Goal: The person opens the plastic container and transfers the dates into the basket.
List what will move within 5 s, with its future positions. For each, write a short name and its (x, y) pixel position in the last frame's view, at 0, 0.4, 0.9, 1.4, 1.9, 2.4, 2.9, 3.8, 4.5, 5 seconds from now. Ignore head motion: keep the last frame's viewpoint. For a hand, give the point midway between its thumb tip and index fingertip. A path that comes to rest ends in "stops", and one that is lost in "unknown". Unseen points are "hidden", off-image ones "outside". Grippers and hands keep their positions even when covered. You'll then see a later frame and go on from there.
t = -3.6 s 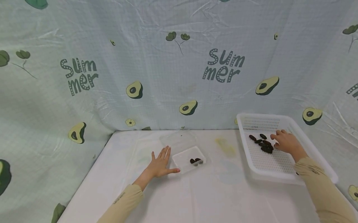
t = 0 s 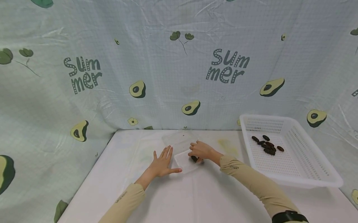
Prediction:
dark brown date: (194, 159) (196, 155) (207, 145) (232, 140) (266, 136) (278, 139) (268, 148) (260, 154) stops
right hand: (192, 160) (194, 157) (205, 146) (227, 141) (263, 138) (273, 141) (265, 147) (262, 145) (227, 138) (201, 148)

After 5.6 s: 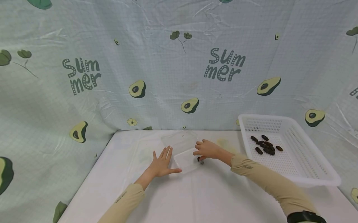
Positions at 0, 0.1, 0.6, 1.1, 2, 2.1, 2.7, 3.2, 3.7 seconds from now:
dark brown date: (200, 160) (200, 160) (199, 159) (199, 157) (220, 141) (227, 142) (263, 137) (266, 141) (265, 145)
right hand: (195, 158) (196, 159) (197, 159) (197, 158) (217, 143) (224, 143) (259, 138) (263, 142) (262, 145)

